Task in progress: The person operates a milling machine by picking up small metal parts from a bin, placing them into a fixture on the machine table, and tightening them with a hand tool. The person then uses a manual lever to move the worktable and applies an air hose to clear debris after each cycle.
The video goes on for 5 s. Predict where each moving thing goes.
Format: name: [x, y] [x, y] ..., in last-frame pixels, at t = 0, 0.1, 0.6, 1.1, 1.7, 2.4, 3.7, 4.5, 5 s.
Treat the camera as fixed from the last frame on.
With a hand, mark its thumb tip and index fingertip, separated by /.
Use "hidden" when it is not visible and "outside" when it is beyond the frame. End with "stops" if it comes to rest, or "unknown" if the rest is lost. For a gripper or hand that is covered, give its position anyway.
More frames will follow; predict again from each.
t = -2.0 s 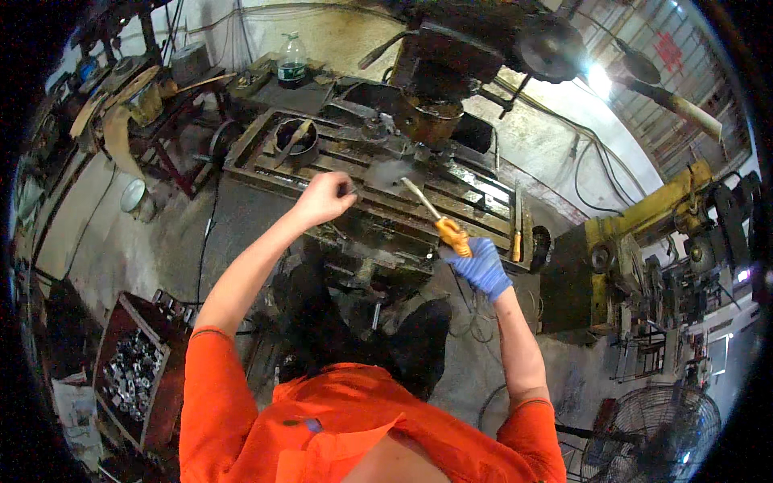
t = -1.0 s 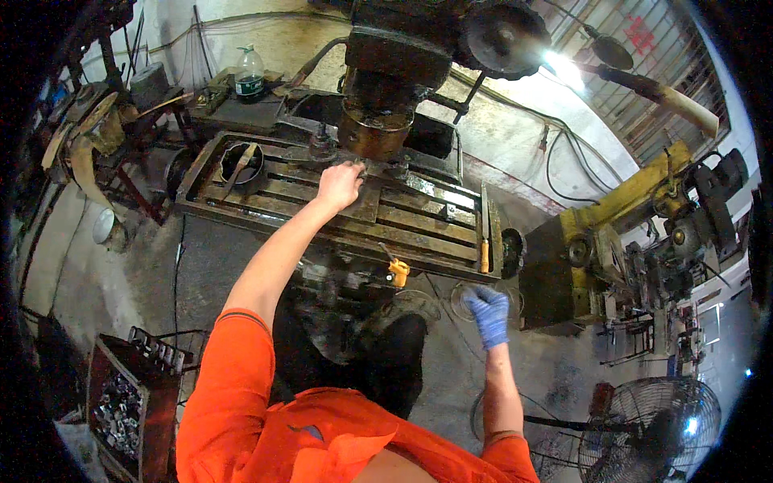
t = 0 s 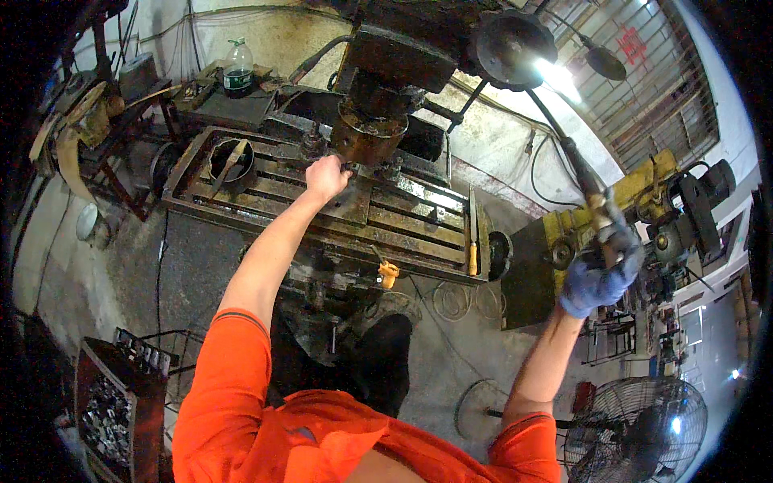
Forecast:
wooden-handled oil brush: [230, 163] [230, 163] [230, 163] [231, 161] [330, 169] [335, 180] [346, 180] [342, 171] [255, 147]
long machine feed lever: [587, 181] [581, 186] [581, 185] [583, 181] [580, 185] [559, 193] [571, 185] [624, 138] [635, 121]
left hand: [349, 174]/[339, 168] [348, 175]/[337, 169] [345, 177]/[337, 166] [223, 187]/[219, 165] [322, 167]/[321, 162] [315, 186]/[316, 181] [325, 194]/[326, 183] [321, 182]/[320, 173] [237, 171]/[237, 161]
right hand: [641, 254]/[612, 236] [632, 258]/[603, 242] [625, 260]/[600, 243] [625, 248]/[600, 242] [627, 254]/[600, 255] [593, 262]/[572, 269] [614, 254]/[586, 249] [688, 190]/[682, 164] [492, 265]/[491, 259]

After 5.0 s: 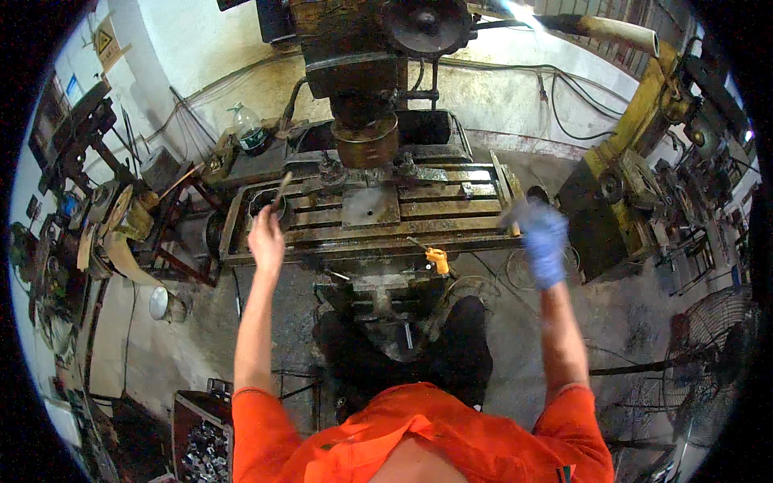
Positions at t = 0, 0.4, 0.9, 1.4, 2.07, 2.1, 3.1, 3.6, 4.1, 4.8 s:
yellow air blow gun: [436, 258] [436, 257] [435, 230] [387, 201] [358, 355] [355, 359] [373, 342] [337, 331] [437, 235] [436, 261]
wooden-handled oil brush: [281, 191] [270, 202] [269, 209] stops
small metal block: hidden hidden hidden hidden hidden hidden [188, 428] [259, 318] [331, 237] [364, 196]
left hand: [274, 216]/[271, 207] [272, 228]/[261, 217] [222, 287]/[224, 272] [240, 313]/[239, 302] [283, 326]/[288, 308] [270, 335]/[274, 318] [192, 428]/[188, 426] [251, 317]/[252, 320] [329, 234]/[330, 235] [359, 204]/[361, 196]
right hand: [519, 218]/[518, 213] [426, 270]/[431, 264] [438, 250]/[455, 236] [399, 219]/[406, 215] [376, 360]/[389, 348] [377, 365]/[389, 352] [390, 358]/[393, 343] [353, 351]/[374, 337] [436, 255]/[439, 245] [451, 275]/[458, 268]

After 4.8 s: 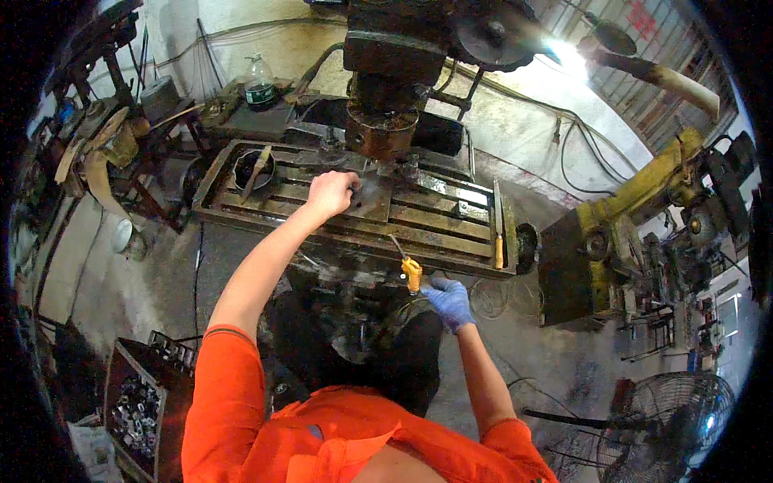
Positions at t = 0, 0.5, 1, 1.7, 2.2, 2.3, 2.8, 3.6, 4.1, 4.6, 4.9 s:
long machine feed lever: [650, 72] [650, 72] [644, 78] [586, 157] [587, 166] [583, 166] [572, 175] [566, 177] [595, 176] [629, 136] [647, 110]
small metal block: [358, 185] [372, 167] [369, 167] [368, 169] [362, 171] hidden hidden hidden hidden hidden hidden
left hand: [350, 192]/[354, 184] [368, 179]/[367, 170] [367, 176]/[358, 167] [368, 176]/[353, 172] [354, 178]/[349, 173] [341, 184]/[339, 176] [197, 240]/[198, 242] [163, 274]/[164, 269] [124, 371]/[119, 366] [155, 375]/[149, 370] [152, 366]/[151, 366]
right hand: [422, 289]/[430, 284] [473, 293]/[477, 289] [713, 119]/[705, 98] [645, 223]/[621, 206] [641, 235]/[613, 224] [639, 237]/[610, 223] [619, 239]/[593, 230] [607, 241]/[587, 227] [614, 204]/[626, 198] [655, 177]/[673, 165] [693, 146]/[691, 124]

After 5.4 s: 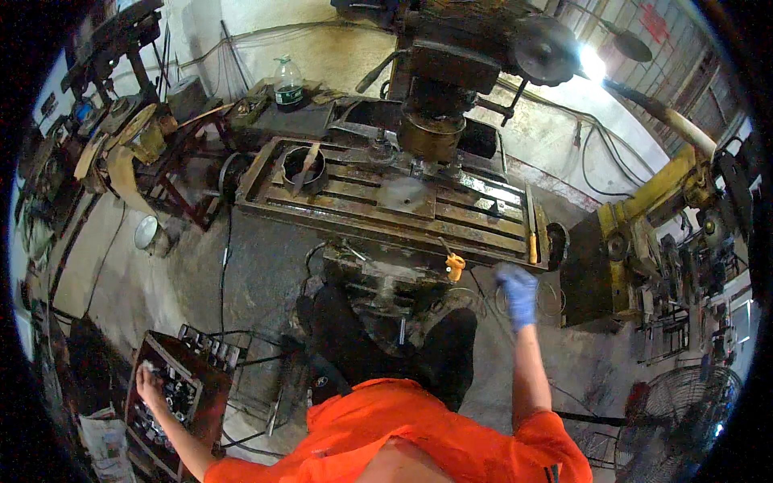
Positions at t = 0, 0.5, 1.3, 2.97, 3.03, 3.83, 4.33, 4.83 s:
yellow air blow gun: [454, 266] [470, 258] [432, 196] [454, 265] stops
long machine feed lever: [661, 111] [661, 111] [661, 111] [661, 111] [661, 111] [626, 152] [617, 161] [618, 165]
small metal block: [149, 368] [157, 290] [257, 238] [414, 167] [413, 167] [410, 167] [410, 168] hidden
left hand: [144, 367]/[141, 362] [144, 293]/[147, 286] [252, 235]/[254, 232] [414, 179]/[413, 167] [413, 177]/[409, 165] [411, 176]/[398, 172] [411, 175]/[397, 171] [342, 169]/[347, 150]
right hand: [504, 273]/[500, 270] [455, 264]/[461, 265] [438, 215]/[448, 215] [500, 280]/[507, 275] [517, 276]/[521, 271] [672, 226]/[657, 209] [659, 218]/[643, 201] [653, 220]/[638, 204]

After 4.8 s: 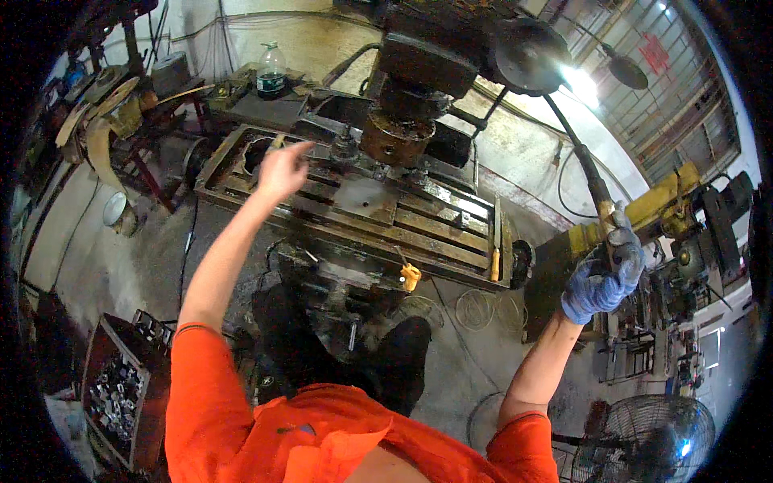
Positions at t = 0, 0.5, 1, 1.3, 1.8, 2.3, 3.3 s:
wooden-handled oil brush: [273, 147] [270, 154] [359, 172] [365, 175] [365, 180] [373, 186] [378, 177]
long machine feed lever: [598, 190] [599, 189] [599, 189] [595, 192] [582, 198] [571, 207] [617, 193]
left hand: [302, 164]/[311, 145] [265, 177]/[263, 157] [349, 168]/[349, 163] [353, 172]/[353, 167] [347, 184]/[349, 179] [352, 191]/[354, 185] [352, 188]/[351, 176]
right hand: [629, 252]/[614, 233] [629, 246]/[615, 229] [637, 258]/[614, 238] [627, 258]/[607, 246] [608, 260]/[590, 240] [594, 264]/[574, 249] [639, 237]/[640, 217]

